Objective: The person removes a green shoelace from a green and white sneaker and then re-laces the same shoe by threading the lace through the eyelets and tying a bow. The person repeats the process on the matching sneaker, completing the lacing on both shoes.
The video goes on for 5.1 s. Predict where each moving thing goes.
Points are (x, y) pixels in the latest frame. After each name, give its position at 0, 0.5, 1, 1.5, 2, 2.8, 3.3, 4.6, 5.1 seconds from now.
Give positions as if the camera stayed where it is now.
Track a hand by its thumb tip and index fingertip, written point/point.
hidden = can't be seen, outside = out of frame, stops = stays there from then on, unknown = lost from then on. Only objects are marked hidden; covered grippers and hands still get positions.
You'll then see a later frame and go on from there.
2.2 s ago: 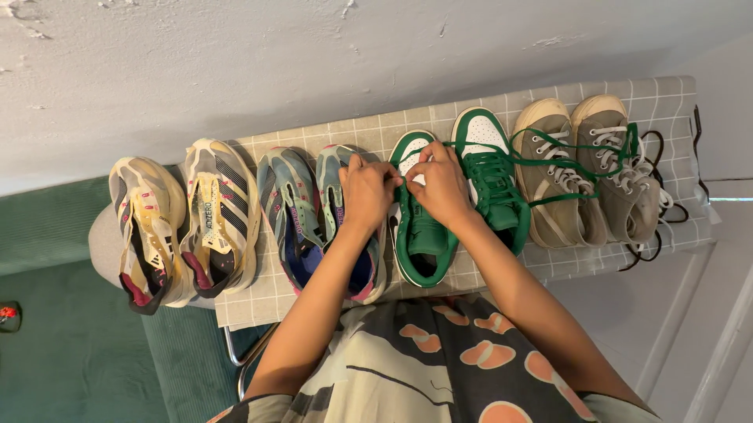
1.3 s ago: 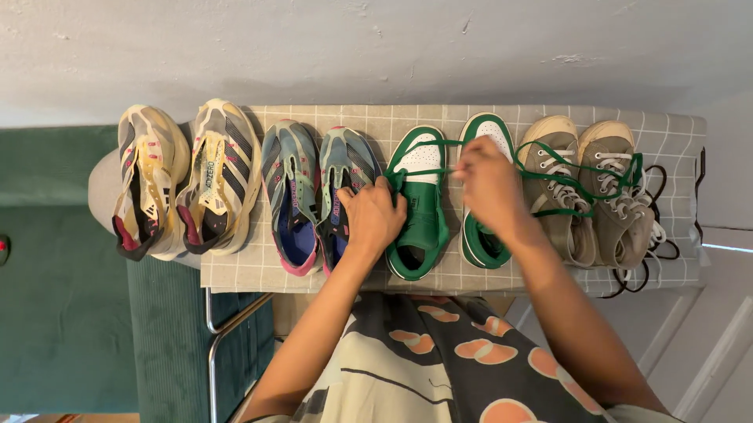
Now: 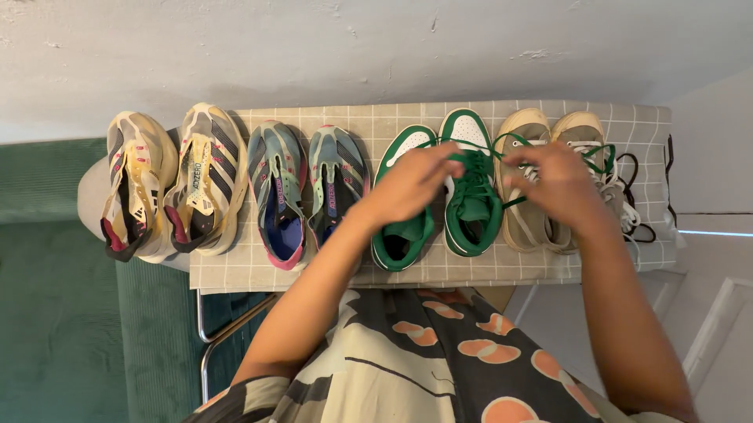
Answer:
green shoelace: (506, 147) (515, 146) (480, 139) (474, 151) (489, 150) (509, 156) stops
left hand: (459, 167)/(464, 157) (400, 214)/(407, 203) (448, 144)/(452, 152) (438, 146)/(431, 128) (439, 159)/(428, 153) (429, 196)/(422, 186) (424, 195)/(417, 184) (419, 198)/(420, 176) (425, 193)/(424, 183)
right hand: (511, 188)/(513, 168) (531, 160)/(534, 165) (499, 135)/(495, 141) (483, 141)/(470, 111) (464, 153)/(459, 157) (450, 173)/(449, 175) (438, 173)/(438, 173) (427, 214)/(441, 212) (430, 209)/(442, 210)

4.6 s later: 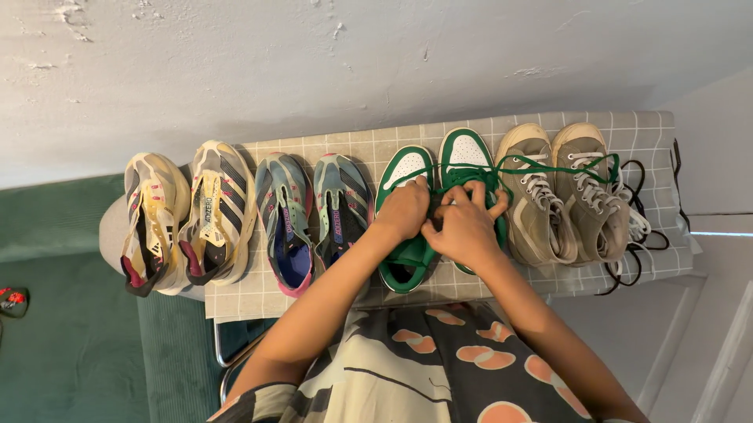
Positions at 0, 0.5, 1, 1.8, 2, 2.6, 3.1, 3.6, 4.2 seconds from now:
green and white sneaker: (407, 220) (406, 222) (408, 224) (396, 238) stops
green shoelace: (500, 170) (500, 169) (482, 173) (483, 168) (485, 170) (445, 186) (435, 174) (436, 178) (447, 176)
left hand: (418, 212)/(417, 191) (423, 208)/(422, 198) (386, 196)/(384, 207) (418, 246)/(418, 238) (416, 268)/(430, 262) (422, 200)/(422, 195) (417, 185)/(420, 179) (422, 187)/(413, 175) (432, 193)/(430, 206)
right hand: (426, 228)/(439, 226) (429, 223)/(441, 224) (424, 211)/(440, 190) (443, 214)/(444, 221) (459, 200)/(465, 212) (448, 200)/(446, 188) (426, 194)/(426, 189) (425, 189)/(414, 187) (462, 156)/(462, 168)

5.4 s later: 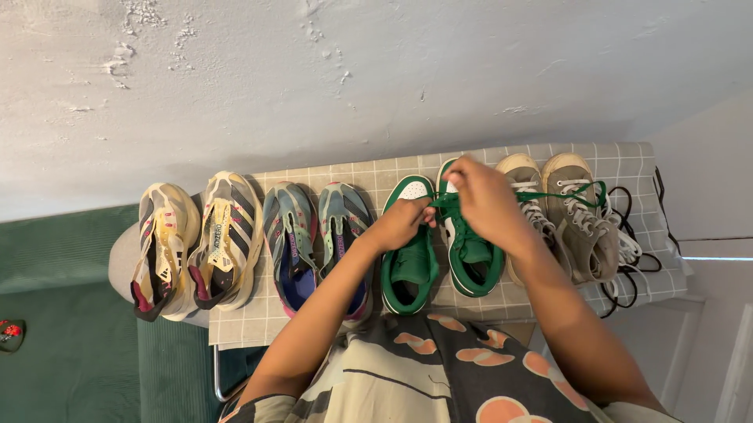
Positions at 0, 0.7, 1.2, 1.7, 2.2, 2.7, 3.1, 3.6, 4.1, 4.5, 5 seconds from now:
green and white sneaker: (409, 247) (409, 247) (409, 247) (413, 244) (404, 243) (406, 245) (408, 238) (411, 243) (413, 246) (424, 257) (425, 255)
green shoelace: (445, 200) (464, 180) (437, 194) (485, 194) (478, 189) (484, 193) (479, 190) (495, 192) (484, 164) (472, 162) (451, 187)
left hand: (424, 214)/(428, 216) (449, 188)/(447, 191) (429, 195)/(428, 198) (412, 222)/(407, 199) (399, 215)/(389, 209) (410, 217)/(386, 214) (395, 188)/(386, 190) (440, 197)/(435, 191) (422, 200)/(431, 183) (419, 215)/(417, 194) (419, 213)/(412, 200)
right hand: (453, 180)/(459, 179) (471, 138)/(466, 154) (439, 184)/(429, 196) (436, 170)/(435, 192) (429, 206)/(428, 203) (418, 195)/(429, 206) (430, 214)/(437, 225) (430, 225)/(434, 231) (433, 214)/(436, 226) (435, 220)/(438, 230) (472, 170)/(465, 185)

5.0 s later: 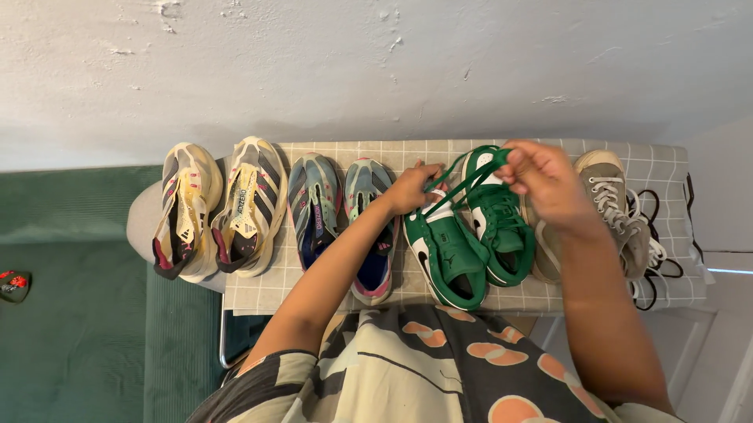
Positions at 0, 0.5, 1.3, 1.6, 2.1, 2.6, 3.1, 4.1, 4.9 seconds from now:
green shoelace: (482, 172) (523, 139) (451, 173) (449, 177) (444, 168) (444, 169) (486, 143) (474, 152) (517, 226)
left hand: (438, 199)/(433, 185) (460, 176)/(476, 172) (449, 183)/(442, 183) (446, 184)/(440, 181) (433, 203)/(412, 186) (444, 219)/(406, 211) (443, 222)/(407, 213) (457, 208)/(459, 188) (446, 262)/(446, 257)
right hand: (507, 155)/(497, 170) (575, 114)/(558, 137) (454, 175)/(449, 177) (442, 197)/(436, 183) (436, 182)/(436, 191) (438, 181)/(437, 188) (482, 151)/(478, 159) (465, 168)/(461, 177) (543, 203)/(543, 218)

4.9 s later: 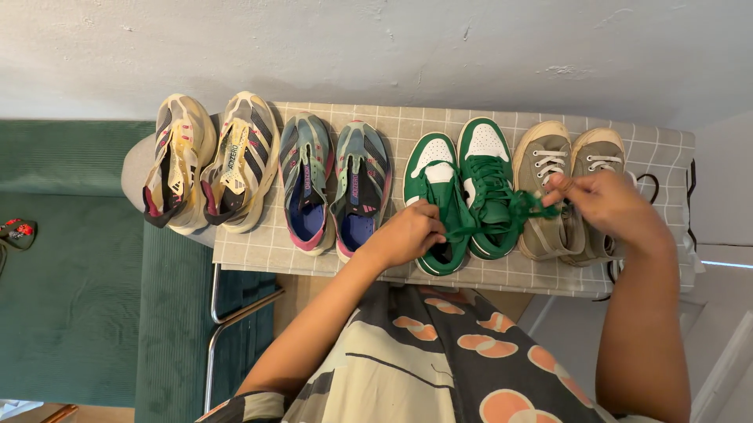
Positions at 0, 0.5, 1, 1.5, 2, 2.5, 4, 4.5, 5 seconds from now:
green shoelace: (518, 208) (478, 236) (480, 240) (481, 241) (482, 244) (486, 241) (531, 226) stops
left hand: (440, 241)/(441, 236) (427, 174)/(421, 163) (428, 173)/(427, 168) (437, 174)/(434, 170) (435, 174)/(432, 169) (429, 169)/(423, 167) (434, 173)/(423, 177) (437, 171)/(427, 174) (425, 186)/(429, 178)
right hand: (548, 184)/(545, 201) (456, 169)/(462, 166) (444, 175)/(447, 172) (463, 179)/(471, 174) (460, 182)/(461, 175) (464, 163)/(466, 160) (441, 213)/(461, 214) (445, 205)/(458, 206) (451, 210)/(459, 216)

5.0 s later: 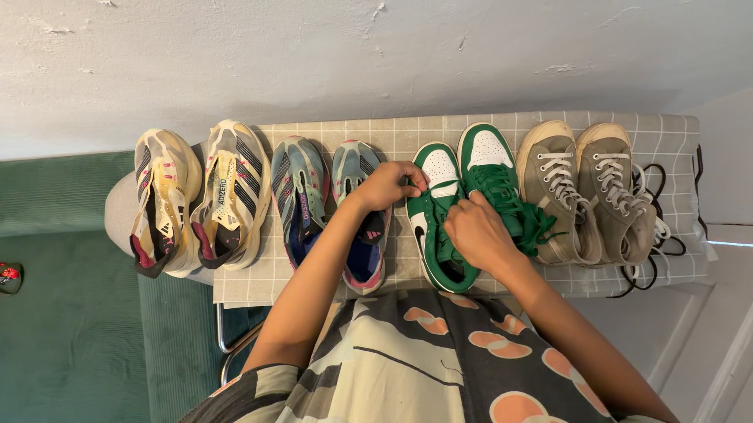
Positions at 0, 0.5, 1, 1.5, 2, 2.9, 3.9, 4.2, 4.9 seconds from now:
right hand: (447, 219)/(457, 224) (447, 225)/(456, 231) (447, 224)/(456, 231) (446, 229)/(456, 235) (445, 230)/(455, 235) (448, 232)/(459, 234) (438, 200)/(437, 194) (439, 204)/(436, 194) (427, 206)/(431, 199)

